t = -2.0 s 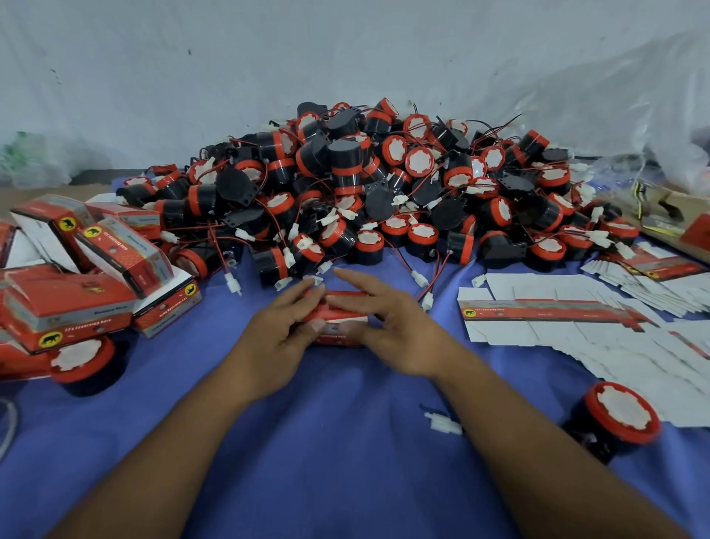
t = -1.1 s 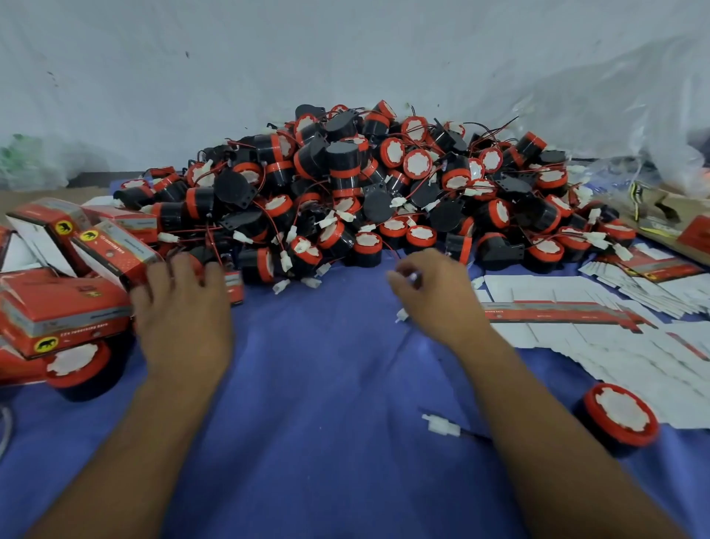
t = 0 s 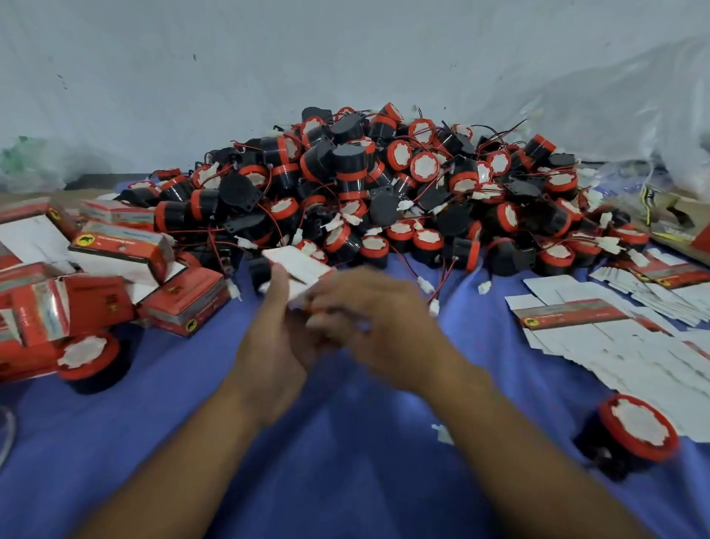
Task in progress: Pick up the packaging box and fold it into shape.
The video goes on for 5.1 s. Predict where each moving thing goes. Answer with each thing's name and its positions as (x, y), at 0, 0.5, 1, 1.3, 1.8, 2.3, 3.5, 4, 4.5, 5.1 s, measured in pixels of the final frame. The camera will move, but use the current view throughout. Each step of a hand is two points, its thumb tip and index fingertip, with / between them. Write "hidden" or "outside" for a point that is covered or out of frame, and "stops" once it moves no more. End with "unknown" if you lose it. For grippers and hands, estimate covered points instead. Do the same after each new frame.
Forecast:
red and white packaging box: (300, 278) (322, 332) (347, 312) (352, 315) (350, 315) (341, 310) (352, 312) (322, 314) (336, 290) (342, 305)
left hand: (286, 265)/(343, 274) (286, 282)/(324, 285) (299, 272)/(325, 254) (348, 321)/(335, 255) (320, 312)/(331, 290) (311, 322)/(320, 280) (304, 270)/(348, 259) (310, 290)/(315, 280) (360, 319)/(320, 261) (355, 339)/(337, 271)
right hand: (320, 314)/(318, 301) (325, 376)/(315, 289) (319, 367)/(339, 311) (344, 280)/(325, 314) (356, 251)/(368, 265) (347, 293)/(360, 268) (361, 276)/(353, 266) (344, 278)/(323, 285) (342, 285)/(338, 271) (344, 288)/(339, 275)

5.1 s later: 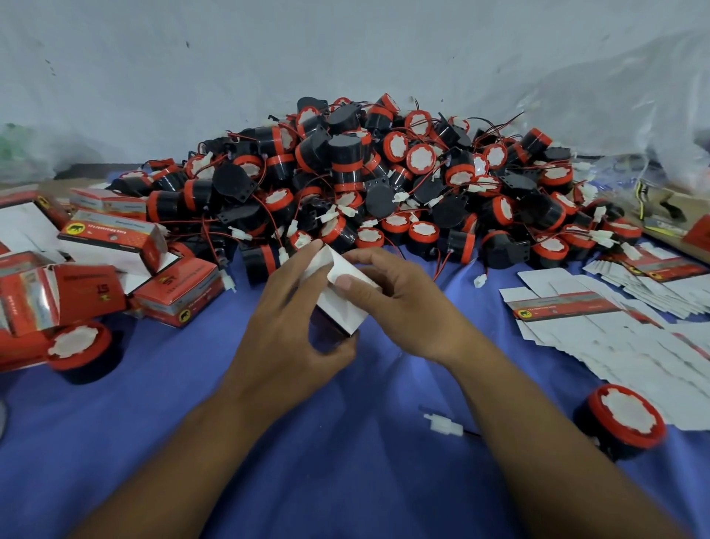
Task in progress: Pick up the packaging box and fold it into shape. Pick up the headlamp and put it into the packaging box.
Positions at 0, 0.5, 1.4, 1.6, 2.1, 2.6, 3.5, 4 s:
red and white packaging box: (336, 292) (334, 289) (340, 294) (340, 289) (335, 315) (335, 304) (327, 313) (333, 325)
black and red headlamp: (261, 262) (261, 262) (261, 262) (261, 262) (261, 262) (261, 262) (239, 237) (339, 265)
left hand: (349, 329)/(332, 262) (348, 330)/(311, 247) (352, 330)/(316, 248) (367, 325)/(316, 232) (330, 343)/(321, 289) (328, 338)/(315, 304) (256, 247)/(222, 207) (330, 294)/(296, 238)
right hand: (339, 277)/(334, 265) (343, 271)/(334, 245) (345, 276)/(332, 251) (350, 275)/(347, 247) (333, 339)/(319, 275) (337, 334)/(359, 297) (337, 292)/(353, 293) (328, 285)/(337, 232)

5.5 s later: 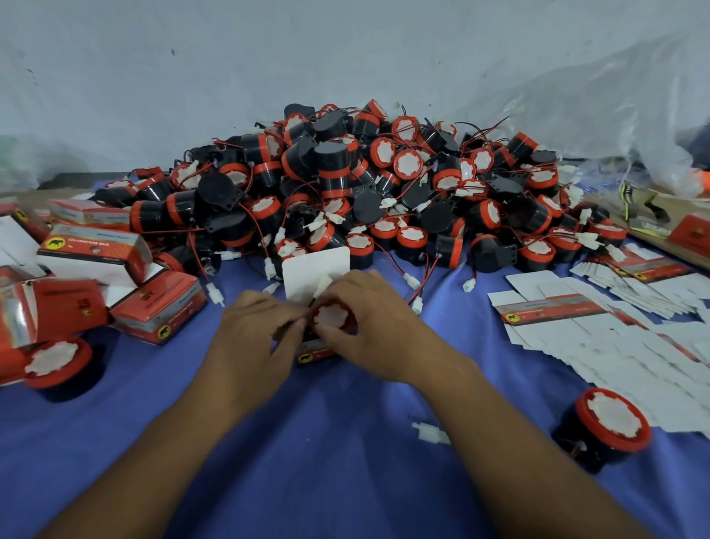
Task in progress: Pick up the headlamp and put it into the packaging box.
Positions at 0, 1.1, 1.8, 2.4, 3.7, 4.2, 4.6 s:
red and white packaging box: (315, 333) (299, 332) (312, 314) (323, 320) (323, 319) (322, 326) (321, 328)
black and red headlamp: (331, 318) (308, 327) (320, 317) (330, 309) hidden hidden hidden
left hand: (300, 321)/(314, 321) (286, 319)/(241, 288) (299, 312)/(307, 299) (299, 315)/(313, 308) (311, 328)/(308, 301) (304, 319)/(312, 296) (302, 324)/(311, 295)
right hand: (319, 322)/(318, 312) (308, 329)/(304, 328) (308, 334)/(314, 346) (384, 282)/(375, 278) (328, 322)/(328, 289) (331, 312)/(323, 293) (331, 315)/(311, 298)

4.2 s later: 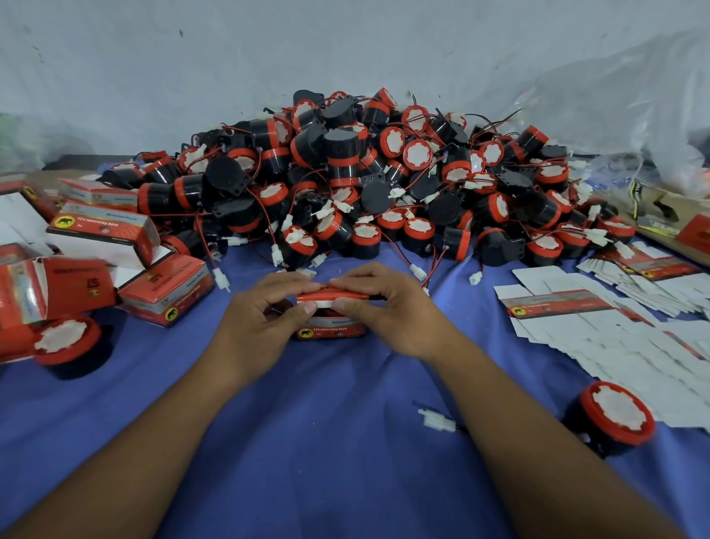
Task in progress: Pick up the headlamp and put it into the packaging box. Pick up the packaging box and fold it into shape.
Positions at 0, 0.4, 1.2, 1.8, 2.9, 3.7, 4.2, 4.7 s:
red and white packaging box: (331, 312) (330, 314) (320, 314) (325, 292) (317, 312) (71, 203) (28, 151) outside
left hand: (312, 305)/(320, 282) (309, 310)/(319, 282) (313, 323)/(316, 292) (306, 301)/(298, 266) (344, 352)/(322, 272) unknown
right hand: (338, 299)/(331, 281) (338, 302)/(319, 285) (332, 315)/(321, 288) (340, 297)/(335, 271) (332, 315)/(324, 265) (146, 228)/(100, 181) (73, 191)/(75, 135) (291, 221)/(297, 226)

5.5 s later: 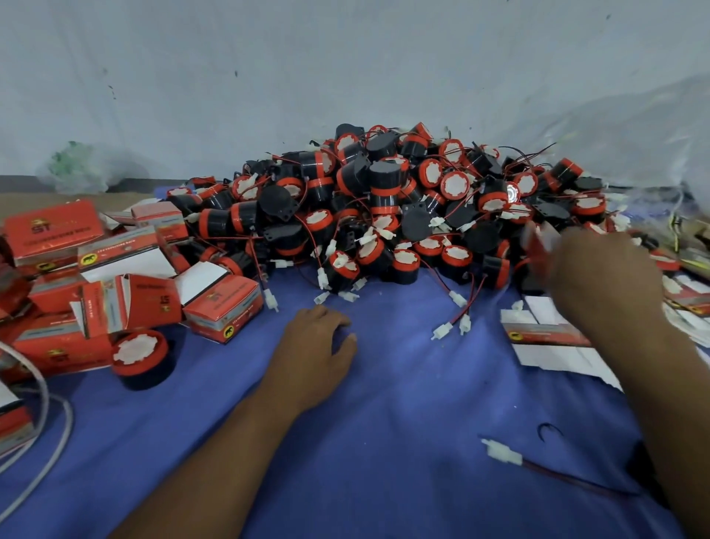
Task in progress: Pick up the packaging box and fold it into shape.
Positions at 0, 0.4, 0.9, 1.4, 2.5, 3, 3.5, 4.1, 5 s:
red and white packaging box: (541, 250) (362, 292) (360, 307) (362, 316) (346, 331) (381, 341) (351, 338) (341, 326) (359, 309)
left hand: (353, 332)/(350, 319) (381, 333)/(343, 256) (378, 321)/(364, 269) (367, 333)/(318, 255) (333, 351)/(334, 279) (381, 349)/(369, 301) (348, 328)/(353, 289) (339, 318)/(334, 299) (384, 345)/(337, 271)
right hand: (561, 259)/(568, 263) (396, 256)/(346, 279) (359, 354)/(353, 279) (352, 363)/(354, 289) (364, 361)/(363, 295) (390, 328)/(387, 299) (374, 325)/(371, 297) (368, 315)/(357, 298) (388, 276)/(368, 304)

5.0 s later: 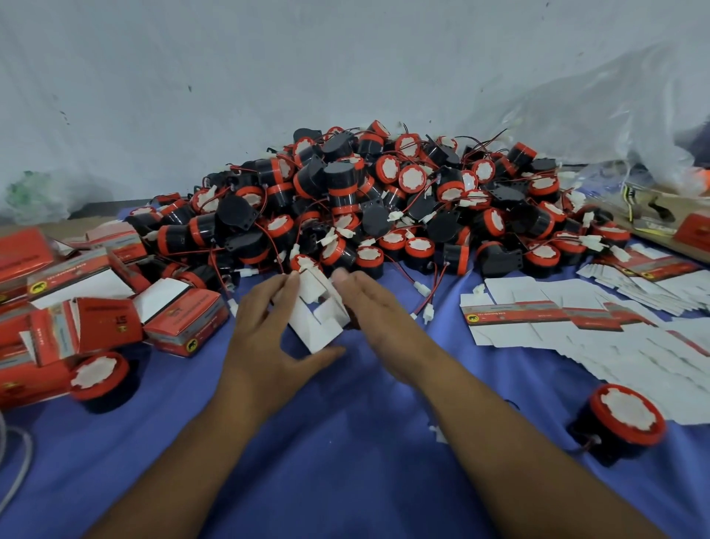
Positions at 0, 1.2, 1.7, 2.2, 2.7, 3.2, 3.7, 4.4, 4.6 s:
red and white packaging box: (316, 308) (307, 312) (307, 313) (309, 316) (323, 313) (317, 306) (311, 320) (321, 326) (321, 326)
black and red headlamp: (454, 257) (454, 257) (454, 257) (454, 257) (454, 257) (454, 257) (454, 257) (442, 259) (406, 198)
left hand: (340, 340)/(291, 274) (330, 337)/(294, 281) (330, 337)/(293, 283) (333, 337)/(296, 284) (348, 349)/(309, 270) (298, 345)/(283, 312) (305, 317)/(309, 307) (275, 306)/(259, 283) (275, 297)/(254, 267)
right hand: (333, 272)/(323, 302) (319, 305)/(311, 272) (323, 306)/(312, 275) (315, 306)/(309, 268) (315, 323)/(323, 261) (331, 330)/(345, 300) (331, 302)/(356, 320) (453, 264)/(447, 240) (438, 226)/(424, 204)

